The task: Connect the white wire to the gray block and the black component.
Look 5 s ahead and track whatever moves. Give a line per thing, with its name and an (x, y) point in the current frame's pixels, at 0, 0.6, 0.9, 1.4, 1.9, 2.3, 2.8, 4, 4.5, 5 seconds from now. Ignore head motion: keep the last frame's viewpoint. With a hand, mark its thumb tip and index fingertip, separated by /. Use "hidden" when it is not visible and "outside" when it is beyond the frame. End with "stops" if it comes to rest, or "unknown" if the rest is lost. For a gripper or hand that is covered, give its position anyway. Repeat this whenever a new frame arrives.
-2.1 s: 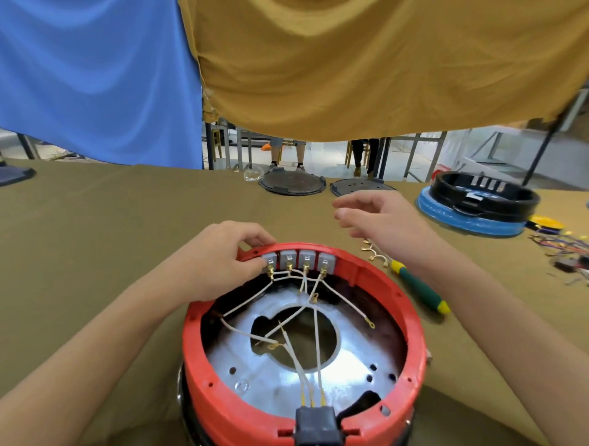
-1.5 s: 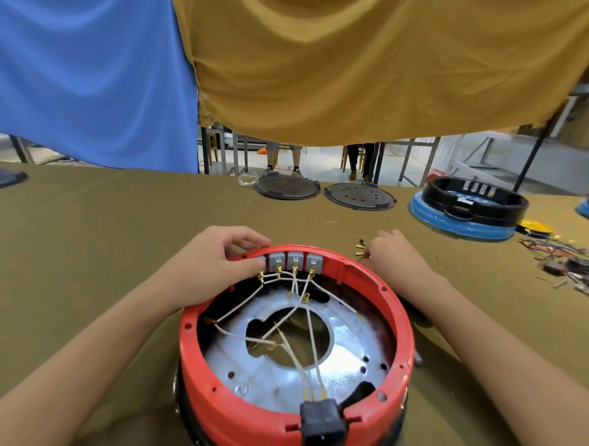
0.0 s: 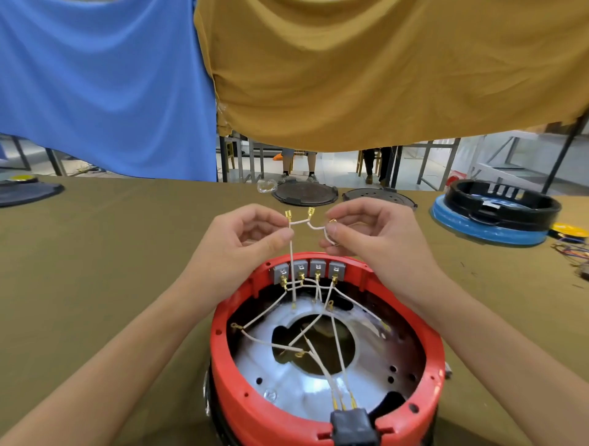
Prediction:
white wire with brass terminals: (303, 223) (304, 236) (300, 236) (315, 225) (323, 269) (314, 295) (305, 293) (311, 309) (316, 308) (321, 289)
left hand: (293, 235)/(289, 227) (292, 236)/(299, 234) (305, 245)/(313, 246) (281, 225)/(283, 222) (296, 259)/(295, 257) (288, 268)/(291, 261) (283, 264)/(288, 256) (272, 264)/(286, 257) (284, 279)/(293, 257) (286, 274)/(290, 251)
right hand: (328, 231)/(327, 220) (316, 239)/(308, 224) (311, 240)/(302, 225) (328, 234)/(322, 224) (320, 276)/(318, 266) (297, 273)/(292, 269) (290, 273)/(292, 274) (283, 279)/(288, 285) (280, 277)/(288, 280) (282, 259)/(293, 259)

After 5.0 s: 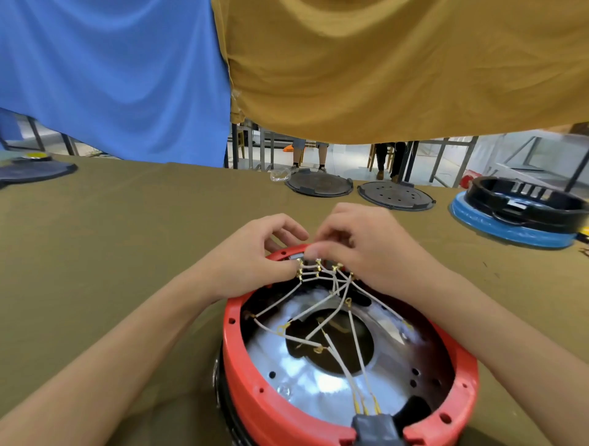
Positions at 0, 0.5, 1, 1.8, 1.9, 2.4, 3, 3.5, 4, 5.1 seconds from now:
white wire with brass terminals: (342, 281) (338, 293) (339, 299) (336, 296) (337, 297) (337, 297) (338, 297) (336, 299) (335, 296) (345, 293)
left hand: (304, 263)/(310, 241) (311, 271)/(313, 270) (313, 273)/(314, 272) (313, 272)/(315, 273) (311, 272)/(313, 274) (310, 273)/(309, 277) (312, 273)/(310, 276) (312, 273)/(310, 277) (313, 270)/(314, 268) (321, 276)/(332, 275)
right hand: (302, 247)/(313, 249) (316, 272)/(319, 275) (317, 282)/(322, 284) (314, 275)/(324, 272) (313, 276)/(321, 270) (316, 275)/(319, 273) (316, 274)/(319, 276) (315, 273)/(318, 283) (317, 269)/(319, 271) (339, 273)/(339, 278)

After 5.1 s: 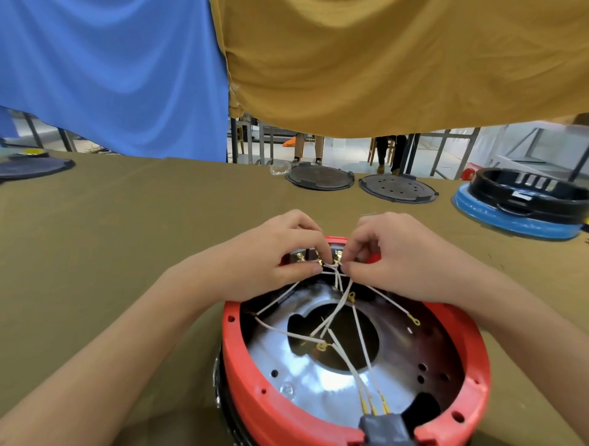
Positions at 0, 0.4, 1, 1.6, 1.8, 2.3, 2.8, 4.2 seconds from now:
red and black round cooker base: (354, 348) (354, 348) (354, 348) (354, 348) (355, 349) (352, 348) (350, 346) (343, 347)
white wire with brass terminals: (349, 285) (348, 287) (349, 285) (349, 285) (349, 288) (351, 287) (352, 274) (341, 275)
left hand: (324, 268)/(335, 267) (325, 269)/(333, 269) (325, 269)/(332, 268) (325, 269)/(332, 268) (328, 270)/(333, 252) (337, 258)/(335, 238) (336, 261)/(337, 247) (343, 260)/(328, 261)
right hand: (342, 265)/(342, 271) (339, 269)/(341, 277) (338, 265)/(341, 272) (338, 265)/(341, 269) (336, 263)/(342, 237) (330, 255)/(333, 239) (356, 263)/(362, 254) (345, 266)/(343, 265)

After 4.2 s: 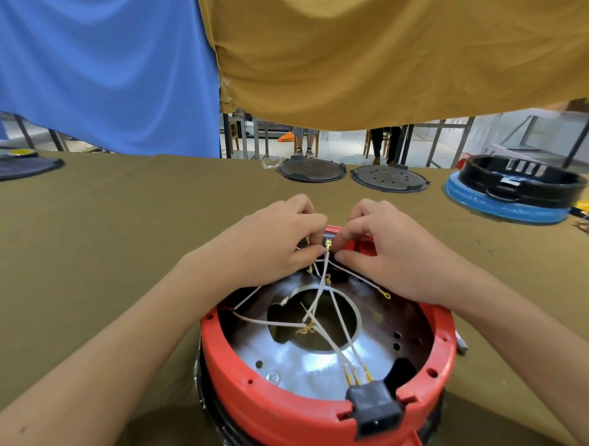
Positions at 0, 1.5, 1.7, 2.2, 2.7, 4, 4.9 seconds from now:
red and black round cooker base: (327, 331) (327, 330) (328, 330) (328, 323) (315, 273) (342, 273) (351, 275)
left hand: (328, 248)/(314, 250) (303, 228)/(307, 227) (288, 225)/(291, 230) (277, 229)/(281, 231) (238, 220)/(240, 208) (263, 228)/(249, 214) (285, 252)/(265, 215)
right hand: (331, 253)/(329, 253) (338, 235)/(326, 231) (344, 240)/(329, 224) (370, 247)/(342, 229) (380, 265)/(375, 223) (411, 243)/(428, 219) (409, 245)/(421, 224)

